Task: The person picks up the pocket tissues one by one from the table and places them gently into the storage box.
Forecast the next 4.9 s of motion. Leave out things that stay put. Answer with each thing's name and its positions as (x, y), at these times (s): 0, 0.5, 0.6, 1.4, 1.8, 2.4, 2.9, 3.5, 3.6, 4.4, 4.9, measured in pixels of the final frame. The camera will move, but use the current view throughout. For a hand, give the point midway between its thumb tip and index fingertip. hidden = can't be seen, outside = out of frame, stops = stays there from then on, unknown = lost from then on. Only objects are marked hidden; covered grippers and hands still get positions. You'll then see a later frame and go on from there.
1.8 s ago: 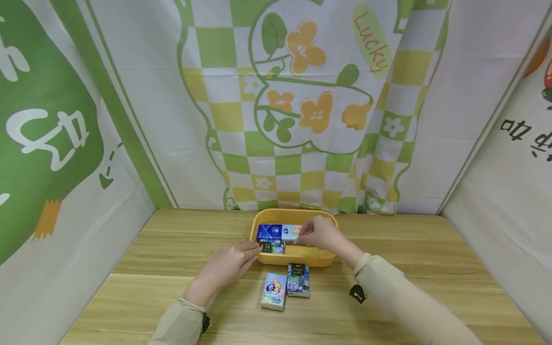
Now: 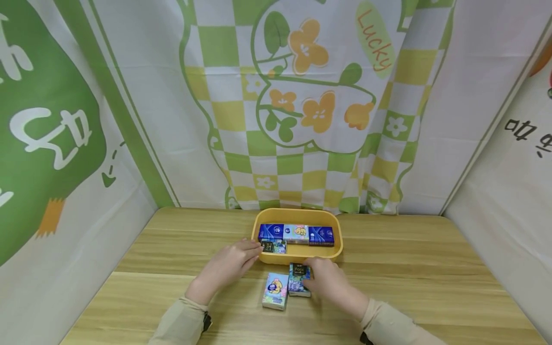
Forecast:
dark green and blue patterned tissue pack: (299, 280) (299, 280) (299, 282) (300, 293) (300, 293) (299, 294) (301, 295) (301, 297) (302, 296) (303, 280) (302, 274)
right hand: (294, 271) (292, 274) (291, 275) (292, 285) (292, 284) (292, 287) (294, 285) (295, 283) (296, 283) (297, 269) (297, 261)

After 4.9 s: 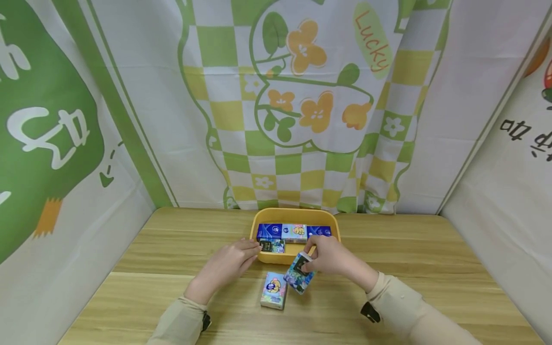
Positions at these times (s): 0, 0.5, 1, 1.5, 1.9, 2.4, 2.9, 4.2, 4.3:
dark green and blue patterned tissue pack: (300, 273) (301, 266) (300, 254) (300, 243) (301, 235) (300, 238) (302, 239) (298, 245) (298, 245)
right hand: (296, 261) (297, 254) (298, 245) (299, 236) (299, 229) (301, 233) (303, 236) (298, 240) (298, 239)

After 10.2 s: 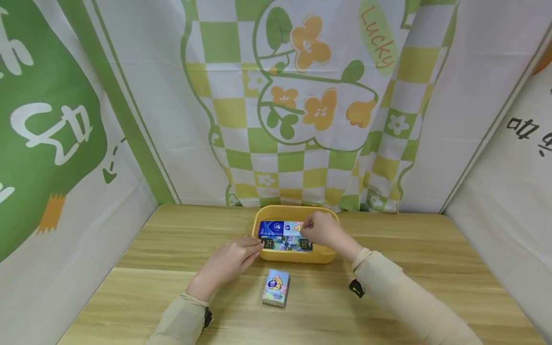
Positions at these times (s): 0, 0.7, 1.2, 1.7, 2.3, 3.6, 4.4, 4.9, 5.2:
right hand: (294, 231) (279, 257) (277, 270) (273, 278) (273, 280) (274, 283) (271, 282) (273, 280) (277, 276)

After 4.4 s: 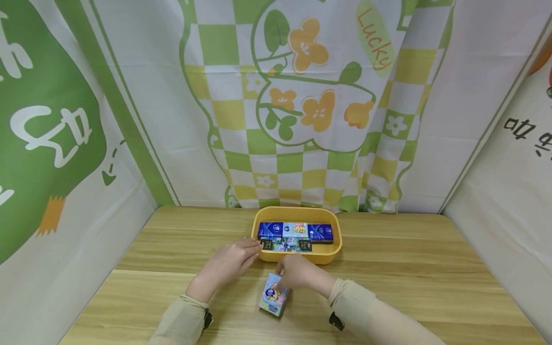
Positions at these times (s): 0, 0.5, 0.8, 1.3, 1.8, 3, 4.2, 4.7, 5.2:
light blue cartoon tissue pack: (275, 294) (276, 294) (278, 289) (282, 278) (292, 262) (315, 235) (324, 240) stops
right hand: (270, 283) (273, 280) (276, 277) (281, 267) (291, 250) (313, 227) (321, 234) (323, 238) (323, 238)

